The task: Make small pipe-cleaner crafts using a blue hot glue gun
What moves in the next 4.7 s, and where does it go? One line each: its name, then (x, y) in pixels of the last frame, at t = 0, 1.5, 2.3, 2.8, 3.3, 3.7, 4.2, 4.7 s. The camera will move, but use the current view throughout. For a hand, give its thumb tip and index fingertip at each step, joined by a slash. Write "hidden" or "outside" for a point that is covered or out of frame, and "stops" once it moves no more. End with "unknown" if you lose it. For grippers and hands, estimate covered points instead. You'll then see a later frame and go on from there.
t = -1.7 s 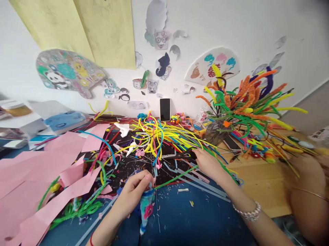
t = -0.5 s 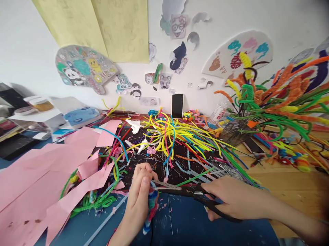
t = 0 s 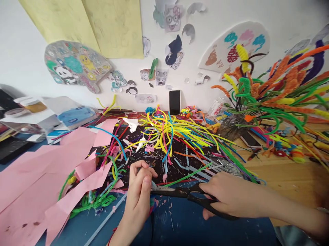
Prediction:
blue pipe-cleaner cone hat with pink flower: (152, 204) (156, 209) (172, 240) outside (181, 216) outside outside (202, 220)
black-handled scissors: (191, 194) (194, 147) hidden hidden hidden hidden hidden hidden
left hand: (148, 173)/(155, 185) (151, 182)/(151, 170) (166, 232)/(173, 227) outside outside (121, 171)/(125, 165) outside (127, 211)/(129, 229)
right hand: (204, 208)/(210, 207) (204, 152)/(203, 149) (174, 226)/(163, 221) outside/(161, 234) (189, 221)/(179, 208) outside/(185, 242) (186, 244)/(178, 237) (202, 214)/(195, 207)

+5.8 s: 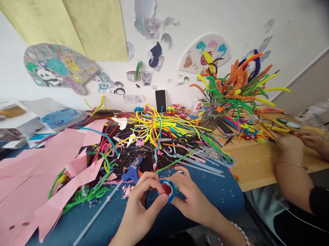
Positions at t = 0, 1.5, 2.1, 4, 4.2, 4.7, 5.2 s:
blue pipe-cleaner cone hat with pink flower: (168, 190) (154, 199) (169, 186) (169, 189) stops
small metal hair clip: hidden hidden (181, 171) (155, 243) (143, 239) (127, 242) (127, 228)
left hand: (167, 192)/(165, 198) (158, 201)/(147, 194) (162, 191)/(170, 183) (147, 244)/(147, 240) outside/(138, 235) (127, 245)/(130, 239) (131, 232)/(131, 226)
right hand: (165, 193)/(158, 186) (170, 201)/(167, 175) (187, 174)/(183, 169) (158, 245)/(154, 242) (148, 239)/(146, 238) (131, 240)/(129, 240) (134, 238)/(124, 230)

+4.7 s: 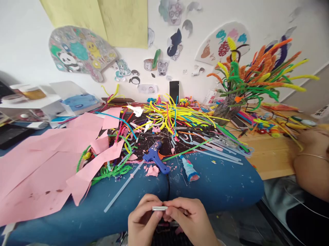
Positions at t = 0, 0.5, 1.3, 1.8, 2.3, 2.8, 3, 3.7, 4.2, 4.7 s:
blue hot glue gun: (155, 157) (155, 157) (155, 157) (155, 157) (152, 154) (157, 142) (164, 145) (174, 175) (176, 173) (176, 178)
small metal hair clip: (160, 208) (157, 198) (148, 190) (145, 192) (141, 192) (137, 189) (122, 178) (146, 180) (148, 180) (141, 182)
left hand: (162, 209)/(163, 206) (160, 203)/(158, 199) (153, 196)/(155, 196) (151, 196)/(154, 200) (146, 195)/(147, 197) (141, 191)/(142, 195) (130, 181)/(131, 184) (150, 184)/(152, 189) (152, 184)/(155, 183) (144, 184)/(148, 190)
right hand: (165, 206)/(160, 208) (167, 205)/(157, 196) (161, 196)/(154, 194) (163, 198)/(153, 192) (156, 165)/(157, 155) (160, 149)/(154, 143) (163, 158)/(161, 160) (156, 183)/(155, 182) (158, 179)/(156, 180) unknown

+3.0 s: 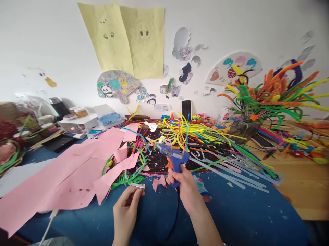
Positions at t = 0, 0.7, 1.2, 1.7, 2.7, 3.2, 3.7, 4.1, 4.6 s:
blue hot glue gun: (174, 159) (182, 189) (185, 187) (185, 193) (185, 206) (184, 206) (185, 204) stops
small metal hair clip: (137, 185) (157, 189) (158, 189) (152, 191) (153, 198) stops
left hand: (142, 188)/(143, 192) (159, 194)/(162, 199) (161, 195)/(164, 194) (154, 193)/(158, 200) (151, 198)/(159, 199) stops
right hand: (172, 171)/(170, 172) (165, 193)/(164, 192) (167, 190)/(165, 191) unknown

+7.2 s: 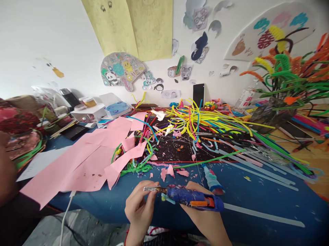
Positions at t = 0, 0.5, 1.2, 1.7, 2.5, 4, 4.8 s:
blue pipe-cleaner cone hat with pink flower: (212, 180) (212, 180) (212, 180) (212, 180) (213, 182) (218, 156) (220, 153)
blue hot glue gun: (193, 197) (193, 198) (191, 197) (172, 163) (165, 161) stops
small metal hair clip: (150, 189) (148, 189) (145, 186) (123, 170) (177, 181) (191, 170) (205, 167)
left hand: (153, 187)/(157, 192) (152, 187)/(156, 190) (147, 187)/(151, 192) (130, 175)/(128, 184) (183, 187)/(182, 195) (197, 175)/(196, 182) (210, 167)/(210, 172)
right hand: (178, 195)/(187, 204) (178, 196)/(188, 205) (179, 195)/(188, 204) (177, 173)/(177, 161) (211, 172)/(211, 175) (218, 139)/(219, 148) (223, 130)/(227, 144)

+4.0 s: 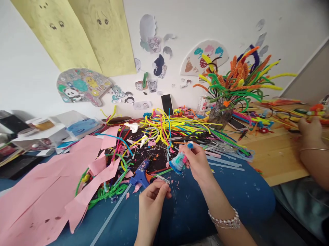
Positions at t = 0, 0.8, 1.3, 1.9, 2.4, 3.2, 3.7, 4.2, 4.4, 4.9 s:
blue pipe-cleaner cone hat with pink flower: (180, 160) (182, 157) (183, 156) (200, 146) (196, 147) (197, 150) (195, 152) (193, 154) stops
small metal hair clip: (163, 179) (176, 172) (178, 169) (186, 154) (186, 153) (188, 158) stops
left hand: (168, 183)/(169, 190) (179, 171)/(181, 176) (181, 172)/(183, 176) (183, 159)/(187, 162) (183, 157)/(187, 161) (188, 162)/(189, 169) stops
right hand: (180, 145)/(182, 152) (183, 136)/(188, 147) (183, 135)/(188, 147) (215, 130)/(208, 140) (214, 132)/(207, 142) (212, 132)/(208, 145) (210, 133)/(207, 146) (206, 134)/(203, 147) stops

